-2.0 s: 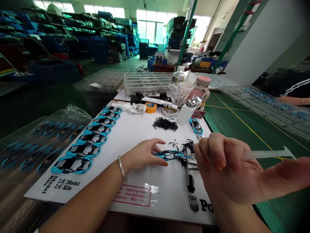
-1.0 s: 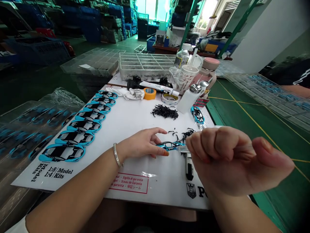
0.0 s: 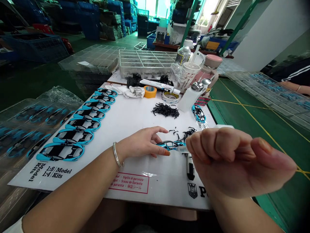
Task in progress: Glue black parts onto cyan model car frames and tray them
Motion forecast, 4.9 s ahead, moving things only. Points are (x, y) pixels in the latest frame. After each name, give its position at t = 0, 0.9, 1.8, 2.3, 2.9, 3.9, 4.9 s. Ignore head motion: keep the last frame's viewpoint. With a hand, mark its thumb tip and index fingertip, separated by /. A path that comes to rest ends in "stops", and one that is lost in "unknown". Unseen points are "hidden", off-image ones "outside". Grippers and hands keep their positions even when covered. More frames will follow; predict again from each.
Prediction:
cyan model car frame: (170, 145) (169, 145) (168, 145) (169, 145) (169, 145) (185, 146) (185, 146)
glue syringe: (221, 148) (224, 148) (224, 149) (224, 149) (260, 143) (283, 138) (289, 142)
left hand: (171, 154)/(169, 133) (170, 153)/(169, 133) (170, 153)/(169, 134) (170, 153)/(168, 134) (170, 155)/(168, 133) (168, 146)/(179, 152) (169, 145)/(176, 151)

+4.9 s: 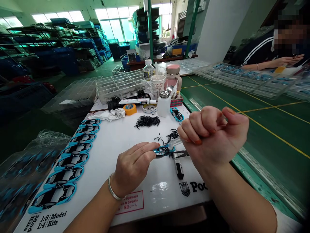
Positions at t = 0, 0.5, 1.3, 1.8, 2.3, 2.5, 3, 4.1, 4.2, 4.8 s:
cyan model car frame: (162, 151) (161, 150) (162, 150) (137, 134) (128, 129) (128, 128) (129, 130) (129, 130) (127, 131) (138, 140)
glue syringe: (201, 130) (201, 130) (207, 135) (236, 110) (213, 112) stops
small black plastic part: hidden hidden hidden hidden hidden hidden (155, 139) (147, 151) (147, 151) (143, 140)
left hand: (150, 154)/(154, 158) (148, 153)/(153, 157) (148, 153)/(153, 158) (139, 143)/(131, 129) (128, 136)/(124, 127) (129, 137)/(124, 127) (130, 137)/(126, 128) (130, 136)/(125, 129) (129, 136)/(125, 129) (142, 142)/(139, 136)
right hand: (225, 107)/(217, 132) (228, 106)/(219, 133) (240, 110)/(221, 137) (245, 84)/(247, 102) unknown

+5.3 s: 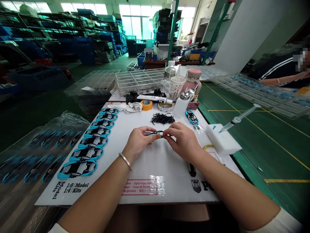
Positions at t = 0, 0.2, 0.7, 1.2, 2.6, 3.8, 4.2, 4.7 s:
cyan model car frame: (157, 133) (157, 134) (157, 135) (158, 134) (137, 117) (151, 121) (147, 120) (139, 116)
small black plastic part: hidden hidden hidden hidden hidden hidden (149, 140) (156, 133)
left hand: (162, 135)/(157, 131) (162, 135)/(157, 132) (163, 136)/(158, 132) (162, 133)/(157, 132) (136, 116)/(134, 115) (150, 129)/(144, 116) (146, 127)/(141, 115) (138, 119)/(134, 114)
right hand: (166, 135)/(164, 136) (166, 135)/(164, 136) (167, 137)/(164, 139) (166, 136)/(162, 135) (163, 130)/(158, 127) (172, 133)/(166, 135) (172, 136)/(166, 136) (151, 140)/(149, 142)

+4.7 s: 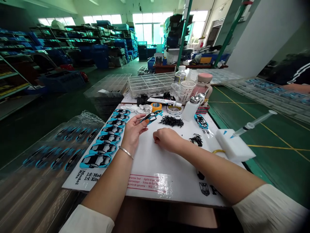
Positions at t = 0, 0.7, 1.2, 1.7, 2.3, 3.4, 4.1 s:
cyan model car frame: (150, 117) (167, 133) (169, 140) (171, 134) (174, 137) (171, 136) (172, 135)
small black plastic part: (166, 134) (179, 122) (170, 132) (177, 128) (179, 131) (182, 132) hidden
left hand: (149, 120)/(145, 116) (166, 140)/(165, 124) (168, 145)/(173, 133) (167, 138)/(173, 128) (169, 139)/(177, 132) (169, 138)/(175, 132) (168, 136)/(173, 131)
right hand: (159, 141)/(157, 142) (180, 122)/(180, 121) (173, 131)/(170, 131) (178, 129)/(177, 128) (178, 131)/(176, 131) (176, 133)/(177, 133) (179, 132)/(179, 133)

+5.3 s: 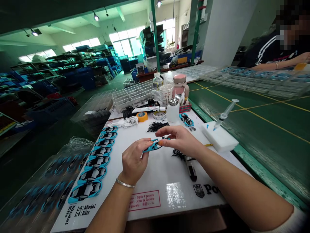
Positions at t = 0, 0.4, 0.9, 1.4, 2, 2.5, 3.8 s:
cyan model car frame: (155, 145) (155, 146) (156, 147) (153, 140) (153, 139) (154, 141) (150, 144)
left hand: (148, 147)/(152, 144) (148, 148)/(154, 145) (150, 149)/(154, 147) (154, 146)/(149, 136) (147, 138)/(150, 148) (148, 137)/(151, 149) (146, 137)/(152, 151)
right hand: (158, 142)/(156, 135) (157, 145)/(155, 138) (157, 146)/(156, 137) (162, 134)/(158, 122) (158, 139)/(158, 133) (156, 143)/(153, 137) (156, 142)/(152, 145)

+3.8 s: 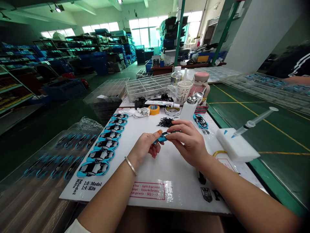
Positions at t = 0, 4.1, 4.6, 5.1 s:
glue syringe: (252, 124) (252, 124) (245, 122) (248, 112)
cyan model car frame: (93, 169) (86, 179) (137, 136) (169, 140)
left hand: (161, 130)/(163, 145) (91, 179)/(94, 169) (138, 137)/(144, 135) (171, 151)/(171, 141)

